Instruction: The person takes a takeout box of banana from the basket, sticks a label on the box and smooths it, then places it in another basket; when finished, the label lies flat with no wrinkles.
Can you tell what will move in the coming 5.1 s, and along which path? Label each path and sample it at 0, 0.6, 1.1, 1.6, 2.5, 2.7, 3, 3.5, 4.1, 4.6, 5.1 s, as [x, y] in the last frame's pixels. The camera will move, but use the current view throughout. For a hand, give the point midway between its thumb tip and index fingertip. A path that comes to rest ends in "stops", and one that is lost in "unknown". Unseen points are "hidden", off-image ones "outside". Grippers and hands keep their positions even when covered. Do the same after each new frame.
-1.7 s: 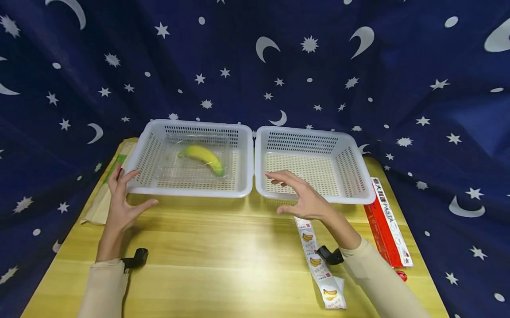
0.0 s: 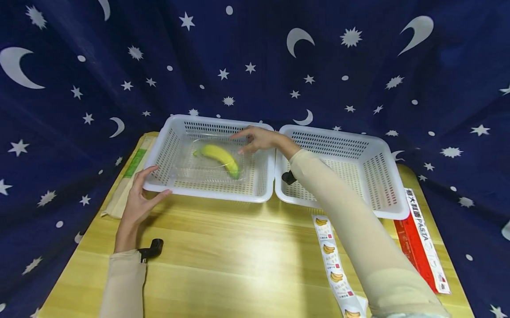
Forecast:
clear plastic takeout box with a banana: [213, 159] [214, 159] [214, 158] [214, 157] [225, 163] [228, 174] [243, 230] [256, 257] [258, 249] stops
right hand: [239, 145] [237, 144] [239, 140] [243, 137] [265, 141] [273, 153] [291, 200] [301, 237] [298, 230] [295, 227] [293, 226]

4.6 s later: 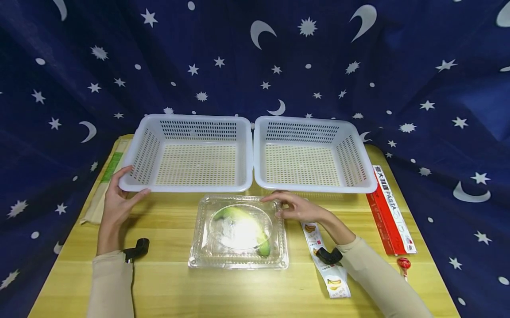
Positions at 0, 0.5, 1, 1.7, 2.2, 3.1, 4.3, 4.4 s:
white strip of banana labels: [317, 247] [317, 247] [317, 247] [317, 247] [317, 247] [317, 247] [300, 250] [300, 246]
single banana sticker label: [321, 259] [321, 259] [321, 259] [321, 259] [321, 259] [321, 259] [301, 253] [302, 250]
left hand: [140, 179] [141, 180] [139, 180] [132, 202] [154, 211] [177, 215] stops
right hand: [276, 210] [274, 209] [274, 209] [310, 225] [329, 240] [343, 254] [320, 249] [320, 246]

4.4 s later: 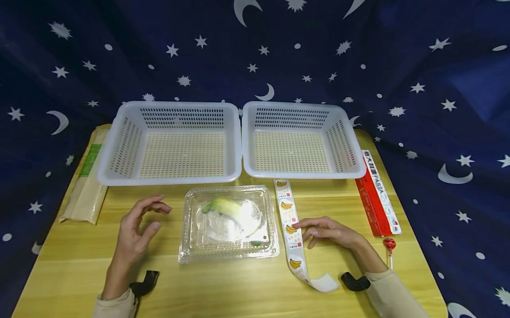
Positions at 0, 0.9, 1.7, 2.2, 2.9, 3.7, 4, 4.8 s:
white strip of banana labels: [292, 233] [284, 209] [280, 208] [278, 206] [277, 213] [275, 216] stops
single banana sticker label: [293, 238] [286, 208] [277, 194] [273, 192] [270, 201] [269, 204] stops
left hand: [163, 209] [178, 216] [219, 217] [252, 220] [271, 207] [278, 192] stops
right hand: [311, 232] [298, 210] [288, 196] [288, 190] [284, 197] [284, 201] [281, 203] [278, 206]

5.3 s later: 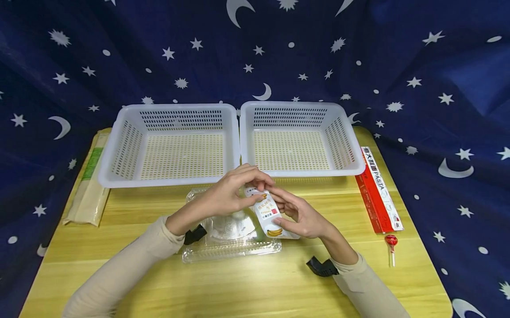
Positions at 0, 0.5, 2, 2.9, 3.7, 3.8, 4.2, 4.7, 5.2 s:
white strip of banana labels: [272, 217] [272, 219] [267, 195] [273, 193] [276, 203] [274, 205] [279, 210] [286, 219] [288, 228]
single banana sticker label: [265, 205] [265, 207] [271, 205] [259, 209] [239, 211] [238, 211] [234, 213] stops
left hand: [272, 194] [270, 197] [266, 213] [245, 219] [228, 213] stops
right hand: [275, 206] [274, 204] [280, 201] [293, 202] [293, 209] [291, 213] [298, 219] [300, 221] [288, 208]

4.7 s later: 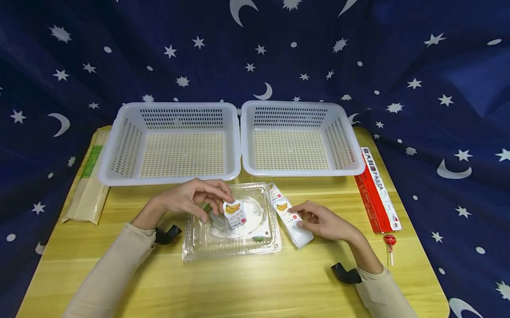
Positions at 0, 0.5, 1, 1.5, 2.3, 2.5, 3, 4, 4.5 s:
left hand: [226, 214] [226, 214] [226, 215] [226, 215] [228, 212] [229, 212] [227, 221] [227, 222] [189, 216]
right hand: [301, 220] [288, 207] [273, 206] [268, 207] [269, 208] [268, 208] [268, 207] [269, 207] [289, 191]

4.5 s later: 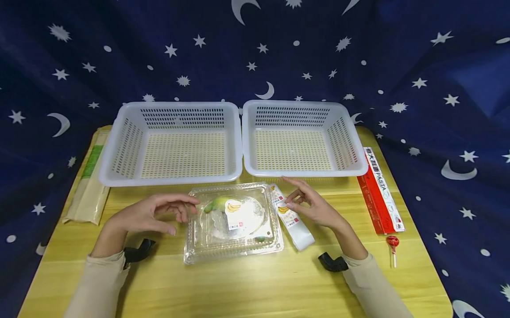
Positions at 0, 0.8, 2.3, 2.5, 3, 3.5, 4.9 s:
clear plastic takeout box with a banana: [233, 222] [233, 220] [238, 224] [239, 224] [243, 229] [267, 185] [304, 131]
single banana sticker label: [235, 215] [237, 212] [241, 219] [240, 219] [246, 221] [268, 177] [310, 122]
left hand: [190, 218] [198, 212] [205, 219] [205, 219] [206, 217] [224, 172] [283, 114]
right hand: [291, 192] [335, 170] [356, 167] [357, 167] stops

